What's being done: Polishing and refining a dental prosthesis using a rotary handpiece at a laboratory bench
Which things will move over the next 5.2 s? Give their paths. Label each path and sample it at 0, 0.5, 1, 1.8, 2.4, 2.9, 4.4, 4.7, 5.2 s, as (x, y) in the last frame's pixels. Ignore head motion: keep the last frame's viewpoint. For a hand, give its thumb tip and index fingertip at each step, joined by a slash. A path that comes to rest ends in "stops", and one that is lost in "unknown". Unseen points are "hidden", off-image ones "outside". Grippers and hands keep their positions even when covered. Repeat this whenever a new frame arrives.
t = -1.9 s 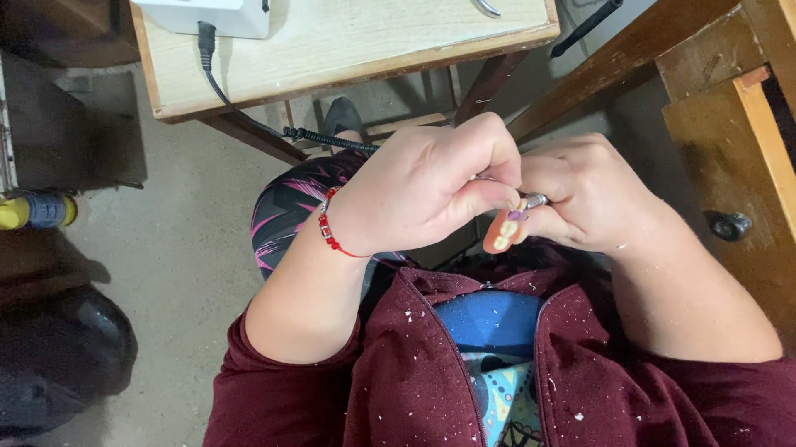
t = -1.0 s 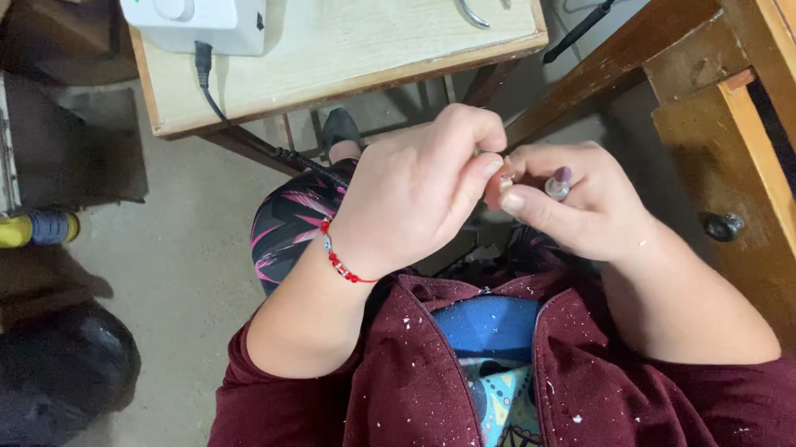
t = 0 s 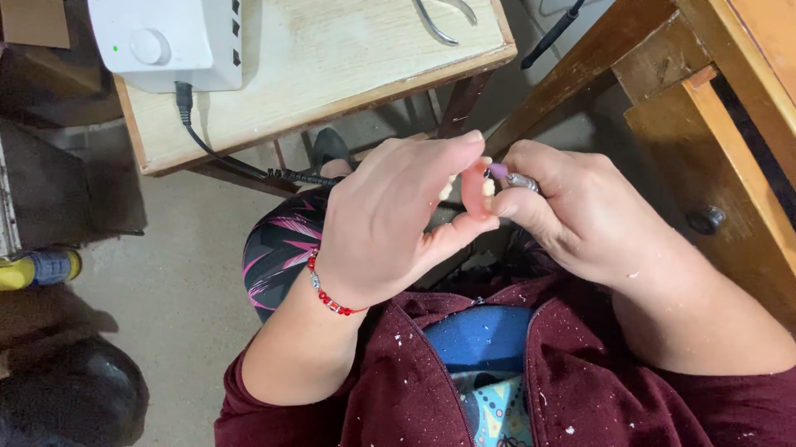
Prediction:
pink partial denture: (474, 186) (470, 195) (465, 200) (464, 203) (468, 197) (467, 199) (461, 209) (460, 195) (460, 197)
rotary handpiece with purple bur: (524, 183) (513, 184) stops
left hand: (500, 199)/(471, 143) (491, 188)/(476, 146) (487, 191)/(473, 151) (484, 197)/(477, 151) (488, 200)/(477, 157) (489, 201)/(472, 153) (463, 186)/(470, 154) (484, 205)/(471, 152) (482, 194)/(472, 155)
right hand: (500, 203)/(512, 203) (495, 205)/(500, 206) (491, 209)/(492, 208) (485, 210)/(500, 206) (494, 207)/(497, 206) (492, 209)/(493, 204) (479, 212)/(524, 189) (481, 205)/(502, 191) (480, 206)/(500, 199)

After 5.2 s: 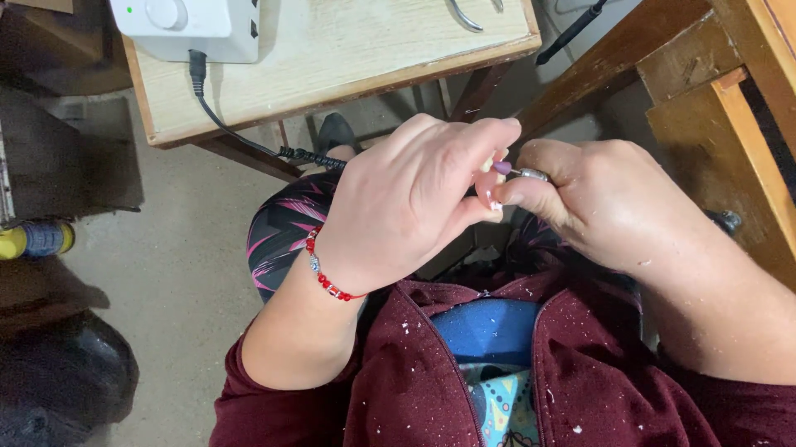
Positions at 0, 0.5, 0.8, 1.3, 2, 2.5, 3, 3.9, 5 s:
pink partial denture: (488, 181) (496, 181) (501, 169) (508, 172) (507, 190) (487, 202) (489, 220) (502, 179) (526, 212)
rotary handpiece with purple bur: (534, 175) (534, 181) (609, 177) (621, 193) (579, 186) (557, 186) (531, 205) (587, 183) (549, 200)
left hand: (508, 180)/(507, 138) (519, 190)/(512, 152) (503, 224)/(502, 127) (520, 225)/(519, 165) (508, 192)/(514, 147) (480, 239)/(505, 172) (475, 270)/(507, 197) (511, 245)/(522, 135) (515, 265)/(542, 163)
right hand: (502, 195)/(519, 190) (502, 198)/(551, 180) (531, 196)/(539, 159) (533, 183)/(532, 157) (530, 169)/(516, 181) (525, 198)/(532, 200) (500, 248)/(515, 206) (506, 208)/(516, 191) (548, 225)/(524, 220)

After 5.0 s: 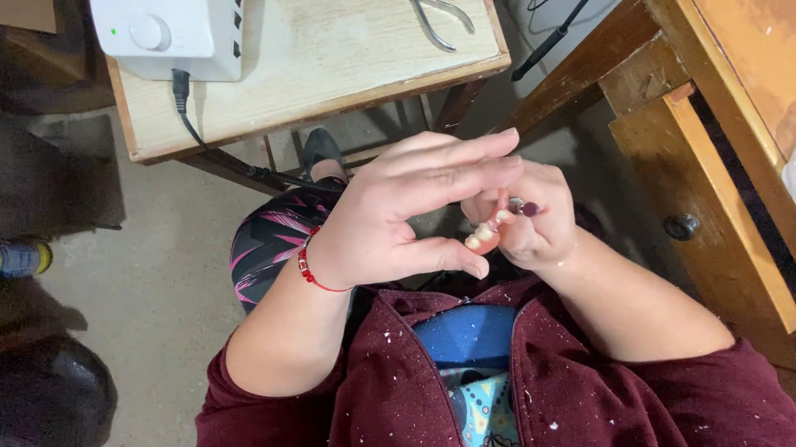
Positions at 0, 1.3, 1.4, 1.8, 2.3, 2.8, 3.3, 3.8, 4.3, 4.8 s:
pink partial denture: (495, 217) (497, 219) (498, 219) (493, 214) (475, 199) (469, 196) (469, 196) (470, 195) (476, 203) (488, 203)
rotary handpiece with purple bur: (517, 206) (514, 210) (515, 209) (516, 206) (525, 200) (517, 198) (515, 200) (512, 201) (554, 201) (562, 216)
left hand: (487, 268)/(507, 171) (499, 271)/(507, 172) (500, 271)/(508, 172) (496, 265)/(502, 164) (487, 244)/(477, 160) (480, 241)/(472, 156) (478, 244)/(471, 153) (478, 243)/(469, 150) (476, 255)/(482, 157) (492, 254)/(493, 161)
right hand: (515, 228)/(497, 225) (512, 215)/(498, 214) (513, 212)/(497, 214) (505, 241)/(495, 213) (480, 223)/(513, 212) (475, 218)/(510, 211) (475, 216)/(504, 210) (470, 213)/(505, 208) (487, 217)/(523, 189) (504, 183)/(506, 183)

